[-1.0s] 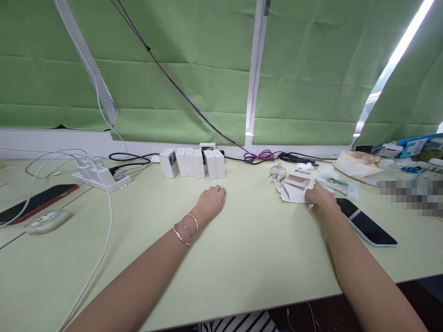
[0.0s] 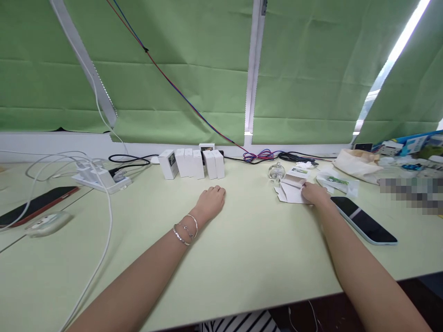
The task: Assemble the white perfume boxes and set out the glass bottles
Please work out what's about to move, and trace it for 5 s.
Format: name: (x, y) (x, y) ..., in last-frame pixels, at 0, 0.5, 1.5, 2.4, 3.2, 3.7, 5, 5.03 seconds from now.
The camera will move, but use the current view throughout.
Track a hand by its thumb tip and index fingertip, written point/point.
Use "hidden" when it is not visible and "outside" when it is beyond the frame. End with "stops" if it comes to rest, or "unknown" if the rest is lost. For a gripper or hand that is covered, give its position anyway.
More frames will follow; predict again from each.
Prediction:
plain white cardboard box: (292, 194) (290, 195) (271, 199) (247, 201) (248, 201) (250, 201) (210, 188) (210, 188)
white perfume box with green picture: (297, 177) (297, 177) (297, 177) (297, 177) (295, 177) (291, 184) (256, 205) (257, 205)
left hand: (222, 195)/(223, 195) (222, 195)/(224, 195) (222, 195)/(224, 195) (222, 195)/(223, 194) (222, 196)/(224, 195) (241, 202)/(243, 192) (241, 202)/(239, 185) (243, 205)/(241, 186)
right hand: (304, 188)/(304, 184) (305, 193)/(303, 190) (288, 200)/(288, 198) (261, 193)/(257, 193) (288, 182)/(288, 181) (292, 190)/(294, 193) (272, 180)/(270, 186) (273, 181)/(272, 188)

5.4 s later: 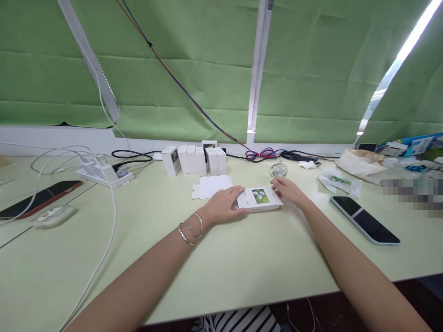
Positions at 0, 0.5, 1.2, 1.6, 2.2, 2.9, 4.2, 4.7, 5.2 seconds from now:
white perfume box with green picture: (257, 199) (253, 198) (252, 194) (252, 197) (250, 195) (244, 190) (242, 187) (247, 197) (245, 195)
left hand: (248, 210)/(246, 190) (245, 211)/(243, 188) (243, 212)/(243, 186) (242, 213)/(243, 188) (241, 213)/(241, 185) (234, 199)/(240, 186) (234, 197)/(241, 186) (237, 207)/(244, 191) (234, 205)/(241, 189)
right hand: (274, 182)/(269, 185) (271, 207)/(264, 183) (265, 192)/(264, 173) (269, 201)/(263, 180) (270, 204)/(258, 182) (266, 185)/(260, 177) (266, 181)/(258, 178) (268, 210)/(262, 197) (265, 201)/(260, 190)

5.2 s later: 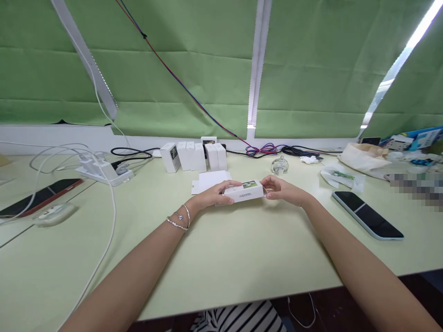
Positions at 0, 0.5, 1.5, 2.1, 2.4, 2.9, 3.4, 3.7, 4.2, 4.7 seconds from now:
plain white cardboard box: (213, 181) (213, 181) (213, 181) (213, 181) (213, 181) (226, 184) (243, 195) (243, 197) (244, 199) (246, 199)
white perfume box with green picture: (244, 191) (243, 189) (243, 188) (246, 195) (246, 198) (272, 191) (292, 187) stops
left hand: (234, 202)/(241, 186) (234, 201)/(241, 184) (233, 202)/(240, 184) (237, 212)/(245, 190) (246, 210)/(248, 188) (227, 191)/(222, 182) (236, 211)/(238, 182) (237, 212)/(239, 184) (238, 208)/(241, 193) (244, 215)/(244, 196)
right hand: (265, 197)/(260, 186) (265, 188)/(261, 181) (262, 186)/(265, 183) (261, 195)/(258, 187) (254, 209)/(246, 187) (274, 183)/(265, 176) (254, 208)/(251, 190) (255, 210)/(250, 190) (256, 212)/(252, 192) (254, 212)/(251, 194)

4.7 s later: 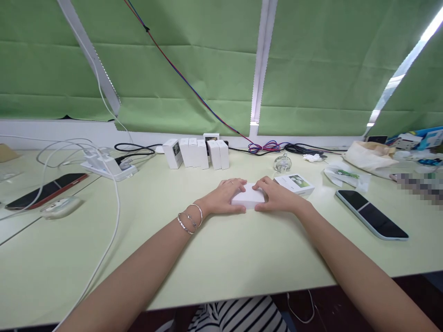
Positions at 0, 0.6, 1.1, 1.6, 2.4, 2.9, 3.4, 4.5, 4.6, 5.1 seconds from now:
plain white cardboard box: (248, 196) (248, 196) (247, 196) (247, 196) (244, 189) (239, 171) (239, 175) (229, 180) (213, 181) (213, 181)
white perfume box with green picture: (294, 184) (294, 184) (294, 184) (294, 184) (294, 184) (294, 184) (294, 184) (282, 186) (282, 186) (267, 188)
left hand: (246, 212)/(246, 193) (242, 210)/(243, 195) (243, 210)/(243, 195) (243, 209)/(242, 195) (238, 182)/(237, 173) (249, 191)/(246, 169) (250, 192)/(245, 174) (220, 169)/(211, 156) (215, 166)/(205, 153) (254, 203)/(262, 195)
right hand: (256, 208)/(253, 191) (262, 210)/(253, 191) (258, 210)/(251, 187) (258, 210)/(252, 189) (257, 203)/(254, 182) (253, 188)/(252, 172) (255, 196)/(252, 174) (251, 198)/(246, 184) (253, 193)/(250, 181) (263, 183)/(263, 178)

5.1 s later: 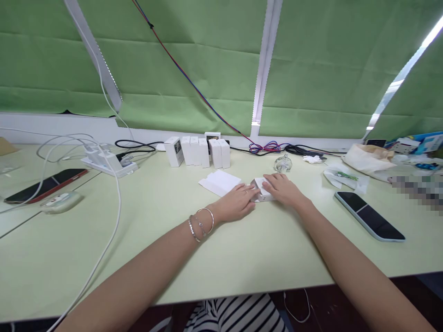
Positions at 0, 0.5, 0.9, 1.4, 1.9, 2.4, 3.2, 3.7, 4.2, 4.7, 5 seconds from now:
white perfume box with green picture: (267, 187) (262, 193) (259, 193) (257, 191) (258, 186) (258, 185) (259, 176) (274, 167) (253, 183) (253, 180) (255, 186)
left hand: (254, 202)/(262, 195) (253, 208)/(249, 190) (257, 215)/(249, 181) (252, 210)/(253, 178) (256, 208)/(252, 173) (254, 211)/(249, 171) (250, 197)/(242, 166) (250, 192)/(245, 171) (249, 193)/(246, 181) (243, 182)/(237, 180) (242, 178)/(237, 173)
right hand: (264, 183)/(263, 178) (258, 210)/(255, 180) (256, 211)/(253, 181) (257, 210)/(250, 178) (255, 204)/(254, 171) (258, 202)/(258, 167) (267, 188)/(272, 158) (277, 169)/(278, 157) (263, 183)/(254, 170) (267, 176)/(263, 164) (272, 180)/(266, 176)

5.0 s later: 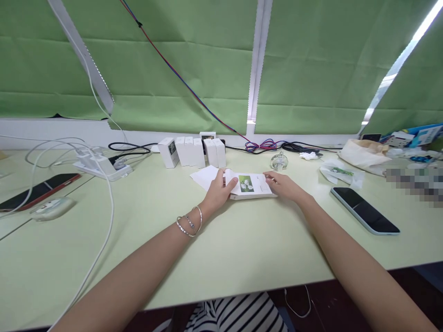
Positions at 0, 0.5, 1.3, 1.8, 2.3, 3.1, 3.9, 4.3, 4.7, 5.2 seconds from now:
plain white cardboard box: (207, 177) (207, 177) (207, 177) (207, 177) (207, 177) (207, 177) (207, 177) (207, 177) (210, 176) (232, 188)
white perfume box with green picture: (251, 185) (256, 187) (256, 190) (256, 191) (255, 191) (256, 191) (254, 191) (257, 192) (268, 182) (284, 179)
left hand: (237, 178)/(232, 173) (243, 184)/(240, 169) (246, 203)/(245, 188) (245, 207)/(243, 196) (245, 207)/(243, 197) (244, 206)/(243, 197) (244, 206)/(243, 196) (246, 207)/(245, 198) (231, 183)/(232, 168) (219, 174)/(218, 175)
right hand: (268, 179)/(262, 175) (269, 180)/(264, 182) (277, 198)/(268, 176) (276, 196)/(264, 180) (277, 194)/(265, 178) (272, 189)/(265, 183) (272, 191)/(264, 185) (266, 184)/(260, 173) (276, 190)/(266, 178) (252, 192)/(245, 180)

